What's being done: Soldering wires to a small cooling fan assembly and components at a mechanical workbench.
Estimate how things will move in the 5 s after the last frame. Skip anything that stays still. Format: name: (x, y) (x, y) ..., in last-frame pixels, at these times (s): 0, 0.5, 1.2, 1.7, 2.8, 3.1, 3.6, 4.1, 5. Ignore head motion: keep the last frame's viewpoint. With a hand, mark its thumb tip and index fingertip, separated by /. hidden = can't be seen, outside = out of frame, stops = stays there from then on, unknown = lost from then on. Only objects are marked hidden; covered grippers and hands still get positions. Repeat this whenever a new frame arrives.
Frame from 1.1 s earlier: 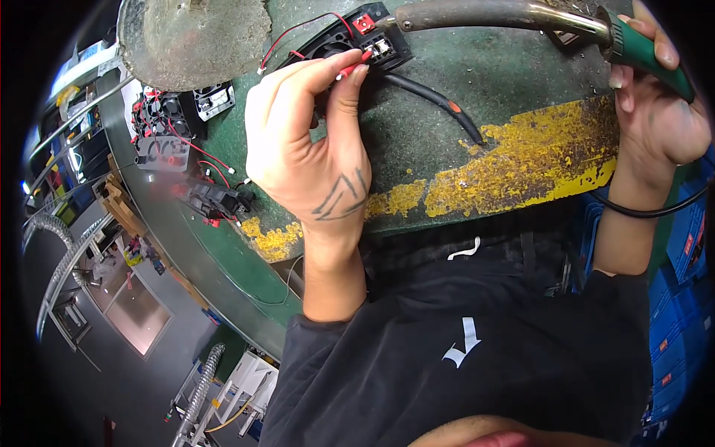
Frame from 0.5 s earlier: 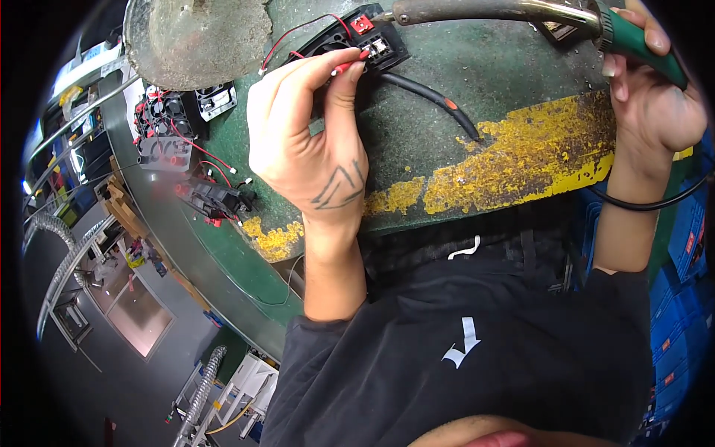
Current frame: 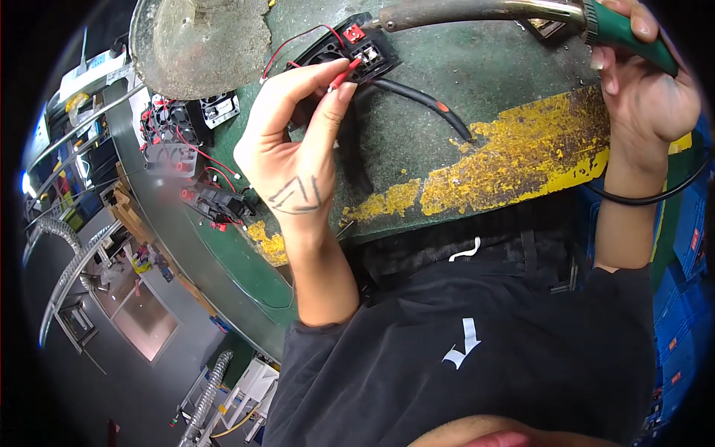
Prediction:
green-handled soldering iron: (564, 11) (566, 11) (575, 6) (593, 12) (583, 9) (590, 11) (634, 35) (603, 11) outside
short thick red wire: (344, 75) (338, 67) (334, 50) (345, 45) (336, 49) (341, 52) (345, 38) (329, 43) (356, 42)
left hand: (344, 86)/(332, 64) (338, 72)/(332, 60) (326, 40)/(316, 41) (325, 34)/(318, 38) (318, 40)/(319, 43) (322, 34)/(326, 45) (332, 31)/(323, 42) (348, 53)/(324, 52) (360, 48)/(341, 50)

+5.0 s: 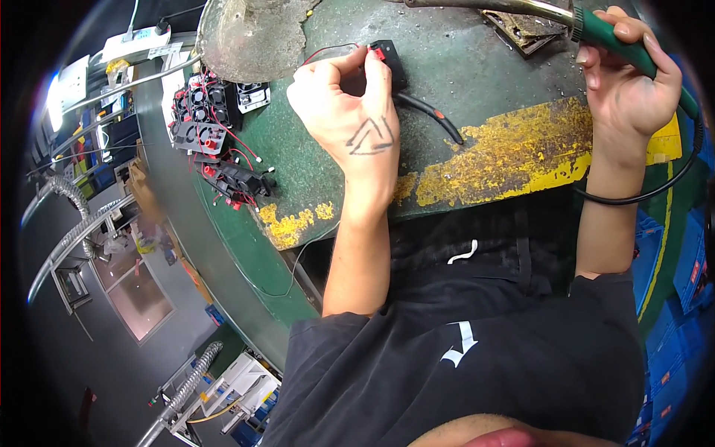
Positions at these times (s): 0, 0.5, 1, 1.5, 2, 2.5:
green-handled soldering iron: (559, 16) (557, 14) (555, 13) (564, 21) (551, 15) (550, 28)
short thick red wire: (377, 53) (373, 57) (376, 56) (367, 67) stops
silver solder wire: (303, 248) (303, 248) (303, 248) (303, 248) (303, 248) (269, 149)
left hand: (379, 58)/(364, 58) (378, 62)/(363, 65) (378, 63)/(363, 64) (375, 66)/(355, 60) (342, 230)/(325, 211) (271, 165)/(258, 153)

